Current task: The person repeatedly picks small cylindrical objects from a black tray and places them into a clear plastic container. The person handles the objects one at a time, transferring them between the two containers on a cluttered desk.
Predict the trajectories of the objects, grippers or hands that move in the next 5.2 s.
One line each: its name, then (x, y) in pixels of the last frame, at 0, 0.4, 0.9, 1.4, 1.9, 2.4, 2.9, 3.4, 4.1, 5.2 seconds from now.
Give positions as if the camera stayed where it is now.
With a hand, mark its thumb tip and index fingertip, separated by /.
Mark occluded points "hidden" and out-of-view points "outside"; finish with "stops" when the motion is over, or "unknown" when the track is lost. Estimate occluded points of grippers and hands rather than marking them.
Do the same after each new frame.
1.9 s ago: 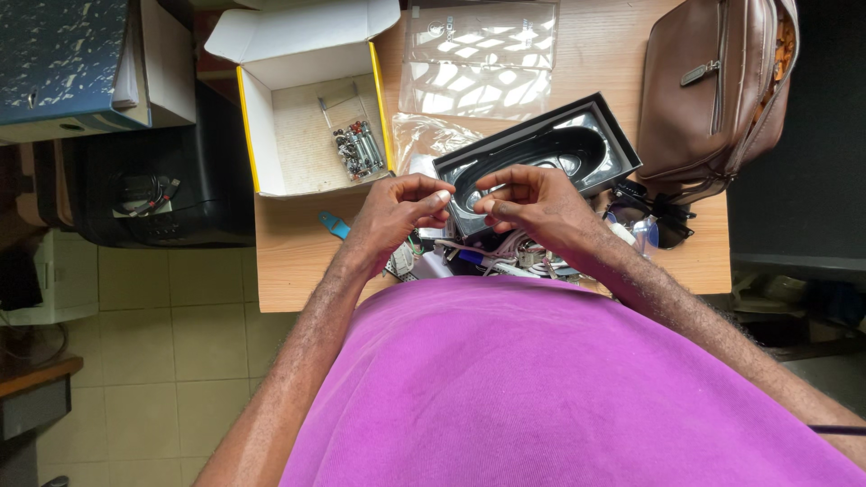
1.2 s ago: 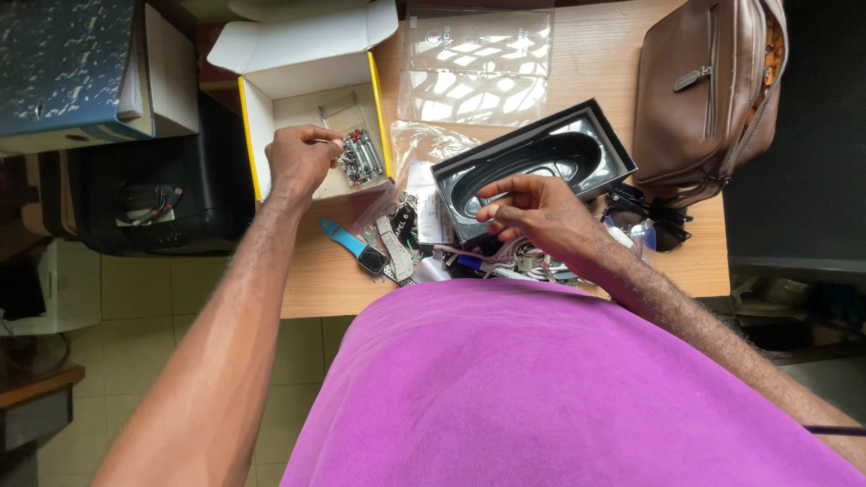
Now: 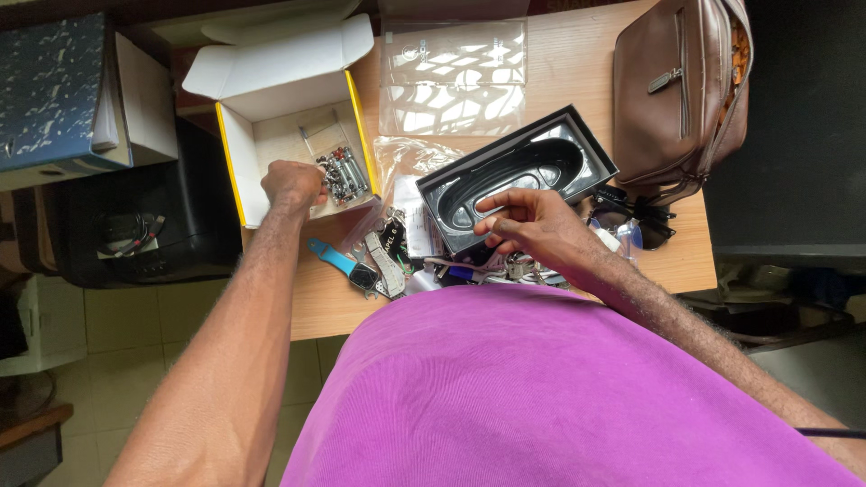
clear plastic hinged case of small parts: (341, 172) (343, 169) (324, 167) (334, 160) (453, 197) (465, 210) (462, 215) (467, 211) (467, 205) (470, 251)
left hand: (316, 174)/(317, 176) (321, 179)/(321, 170) (304, 176)/(298, 170) (310, 155)/(304, 150) (431, 188)/(421, 177) (428, 159)/(429, 145) (410, 154)/(439, 145) (445, 199)/(441, 147) (461, 208)/(454, 188) (455, 195)/(441, 184)
right hand: (492, 219)/(483, 212) (492, 220)/(482, 212) (492, 220)/(483, 213) (476, 201)/(467, 191) (469, 197)/(458, 195) (488, 207)/(475, 209) (522, 162)/(472, 198) (499, 185)/(476, 198) (481, 216)/(480, 199) (469, 201)/(486, 241)

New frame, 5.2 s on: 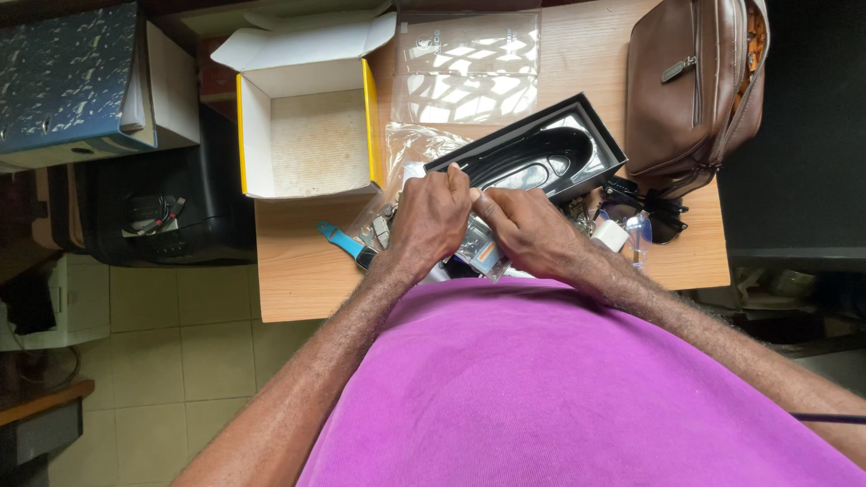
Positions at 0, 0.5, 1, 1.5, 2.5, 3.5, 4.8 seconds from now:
clear plastic hinged case of small parts: (478, 241) (479, 232) (482, 228) (480, 241) (490, 235) (516, 221) (557, 176)
crinkled clear plastic bag: (415, 146) (415, 146) (415, 146) (415, 146) (408, 146) (397, 116) (441, 136)
left hand: (464, 188)/(451, 178) (458, 163)/(454, 216) (462, 164)/(448, 220) (463, 171)/(458, 221) (380, 195)/(367, 188) (374, 150)/(373, 153) (510, 168)/(514, 181)
right hand: (478, 192)/(494, 233) (487, 179)/(486, 214) (490, 182)/(494, 217) (485, 190)/(490, 223) (503, 195)/(501, 220) (531, 181)/(523, 227) (571, 183)/(561, 179)

